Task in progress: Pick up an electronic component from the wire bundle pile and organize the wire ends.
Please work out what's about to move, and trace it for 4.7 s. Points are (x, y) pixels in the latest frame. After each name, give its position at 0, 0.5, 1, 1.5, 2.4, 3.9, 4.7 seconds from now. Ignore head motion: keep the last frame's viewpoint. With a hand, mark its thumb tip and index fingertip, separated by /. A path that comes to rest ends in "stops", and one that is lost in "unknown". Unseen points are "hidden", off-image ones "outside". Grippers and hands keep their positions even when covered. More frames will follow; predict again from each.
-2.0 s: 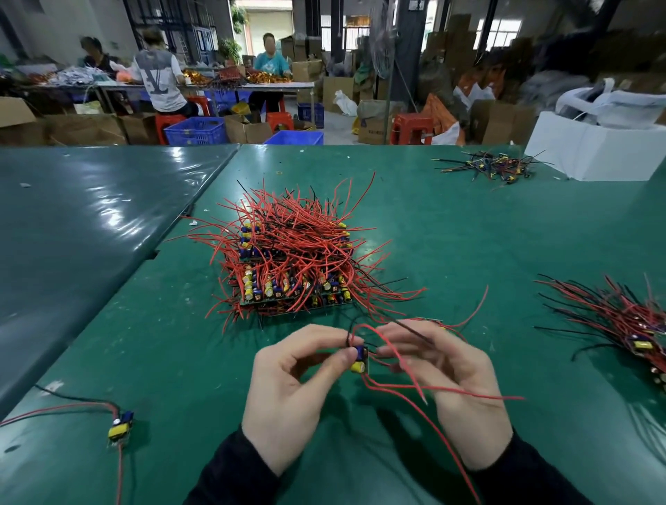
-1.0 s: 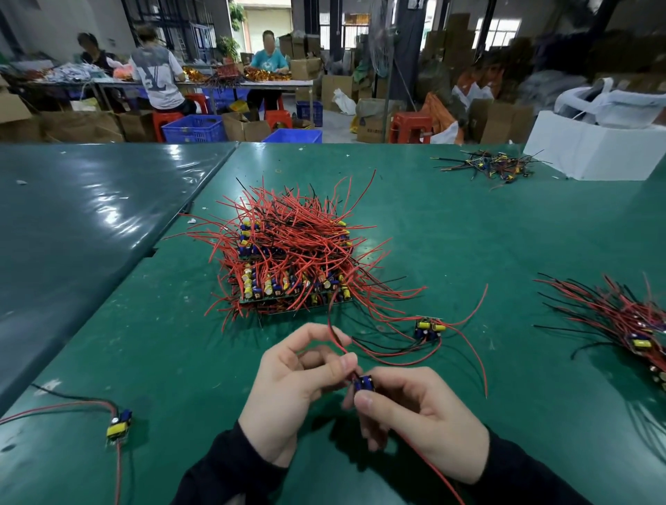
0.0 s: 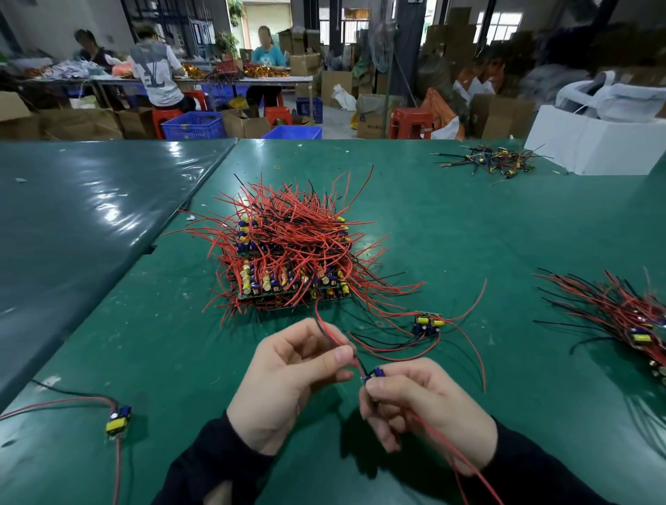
small circuit board with red and black wires: (375, 379) (389, 419) (365, 414) (372, 419) (369, 415) (372, 447) (371, 464)
left hand: (368, 373)/(353, 349) (338, 366)/(344, 323) (317, 332)/(325, 333) (364, 377)/(370, 372) (354, 377)/(360, 375) (350, 360)/(353, 359) (332, 350)/(341, 351)
right hand: (365, 383)/(362, 418) (360, 378)/(379, 445) (345, 399)/(342, 422) (350, 390)/(350, 420) (354, 396)/(367, 429) (343, 413)/(360, 452) (338, 437)/(357, 476)

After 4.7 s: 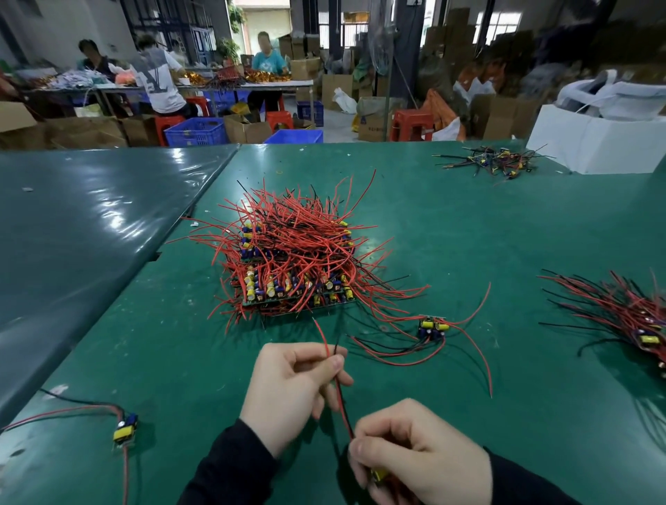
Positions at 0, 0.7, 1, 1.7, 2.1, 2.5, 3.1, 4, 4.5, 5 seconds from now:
small circuit board with red and black wires: (378, 472) (375, 488) (374, 486) (382, 426) (380, 432) (381, 442) (377, 457) (388, 465) (439, 398) (412, 434)
left hand: (336, 356)/(345, 356) (327, 352)/(336, 345) (321, 345)/(335, 339) (378, 395)/(390, 394) (367, 384)/(377, 383) (352, 366)/(362, 363) (327, 348)/(336, 346) (303, 334)/(314, 321) (294, 330)/(302, 324) (302, 325)/(301, 341)
right hand: (344, 444)/(363, 485) (339, 459)/(356, 504) (341, 455)/(359, 495) (355, 390)/(361, 432) (359, 402)/(364, 439) (355, 411)/(363, 451) (348, 425)/(359, 466) (354, 436)/(369, 474) (406, 371)/(420, 404) (380, 402)/(396, 440)

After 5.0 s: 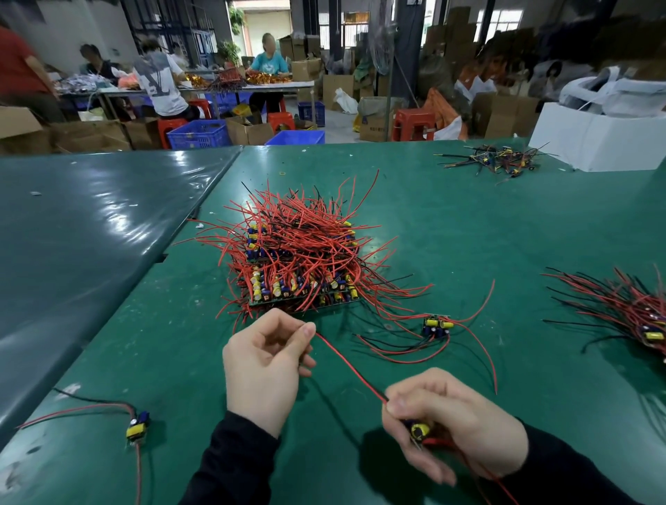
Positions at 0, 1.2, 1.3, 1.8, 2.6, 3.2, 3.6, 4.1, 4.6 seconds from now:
small circuit board with red and black wires: (418, 429) (387, 444) (386, 453) (384, 454) (389, 363) (406, 368) (410, 365) (408, 366) (398, 360)
left hand: (309, 324)/(309, 340) (348, 348)/(359, 363) (330, 339)/(340, 351) (310, 321)/(326, 324) (412, 398)/(405, 403) (408, 414)/(414, 413) (392, 394)/(393, 400) (385, 383)/(391, 401) (381, 371)/(390, 389)
right hand: (387, 398)/(403, 434) (359, 415)/(370, 451) (357, 420)/(369, 458) (355, 423)/(367, 458) (399, 356)/(376, 346) (404, 345)/(387, 363) (406, 337)/(395, 365) (404, 340)/(390, 367) (378, 381)/(367, 374)

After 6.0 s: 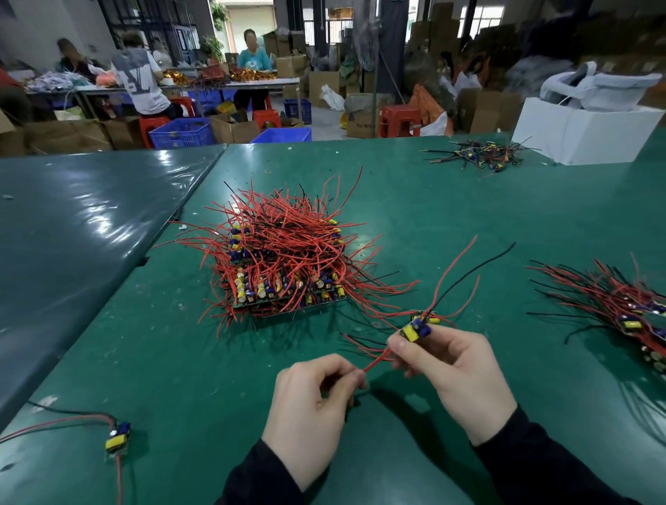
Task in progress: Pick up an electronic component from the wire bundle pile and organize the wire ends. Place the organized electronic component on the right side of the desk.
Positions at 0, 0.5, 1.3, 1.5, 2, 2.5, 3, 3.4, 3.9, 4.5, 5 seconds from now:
small circuit board with red and black wires: (414, 330) (431, 320) (447, 306) (428, 320) (395, 348) (400, 349) (444, 308) (474, 294) (537, 322) (610, 354) (610, 354)
small circuit board with red and black wires: (417, 324) (417, 324) (417, 324) (417, 324) (417, 324) (417, 324) (417, 324) (417, 324) (417, 324) (417, 324) (395, 322)
small circuit board with red and black wires: (430, 326) (430, 326) (430, 326) (430, 326) (430, 326) (430, 326) (430, 326) (430, 326) (430, 326) (430, 326) (408, 323)
left hand: (361, 372)/(362, 392) (342, 373)/(350, 392) (334, 359)/(333, 389) (328, 352)/(316, 373) (366, 364)/(372, 382) (347, 368)/(361, 382) (362, 376)/(367, 396) (399, 394)/(406, 400) unknown
right hand: (388, 344)/(390, 353) (404, 331)/(403, 335) (424, 315)/(417, 314) (404, 334)/(399, 334) (372, 365)/(368, 366) (376, 369)/(369, 360) (421, 323)/(412, 316) (455, 306)/(439, 302) unknown

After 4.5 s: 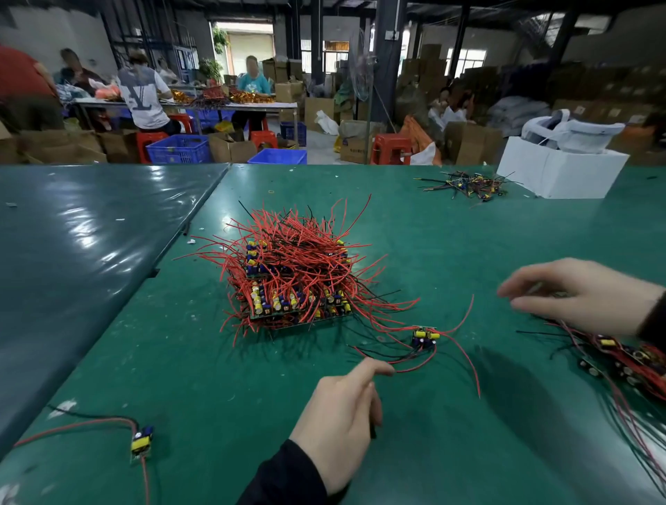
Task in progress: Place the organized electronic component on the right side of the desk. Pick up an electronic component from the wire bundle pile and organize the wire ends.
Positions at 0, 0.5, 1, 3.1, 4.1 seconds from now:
small circuit board with red and black wires: (418, 338) (399, 336) (366, 366) (375, 384) (335, 343)
small circuit board with red and black wires: (431, 339) (412, 338) (382, 367) (389, 387) (421, 363)

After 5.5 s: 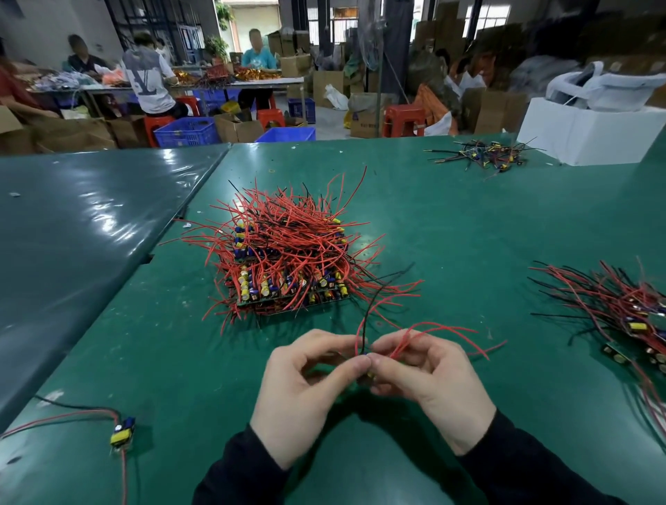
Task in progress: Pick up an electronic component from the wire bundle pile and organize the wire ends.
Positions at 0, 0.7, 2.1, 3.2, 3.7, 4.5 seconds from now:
small circuit board with red and black wires: (366, 370) (352, 370) (371, 429) (368, 424) (369, 414) (371, 433)
left hand: (374, 357)/(369, 347) (343, 355)/(351, 344) (373, 393)/(388, 382) (362, 376)/(368, 366) (359, 378)/(359, 370) (340, 353)/(340, 340)
right hand: (365, 367)/(372, 356) (350, 389)/(368, 393) unknown

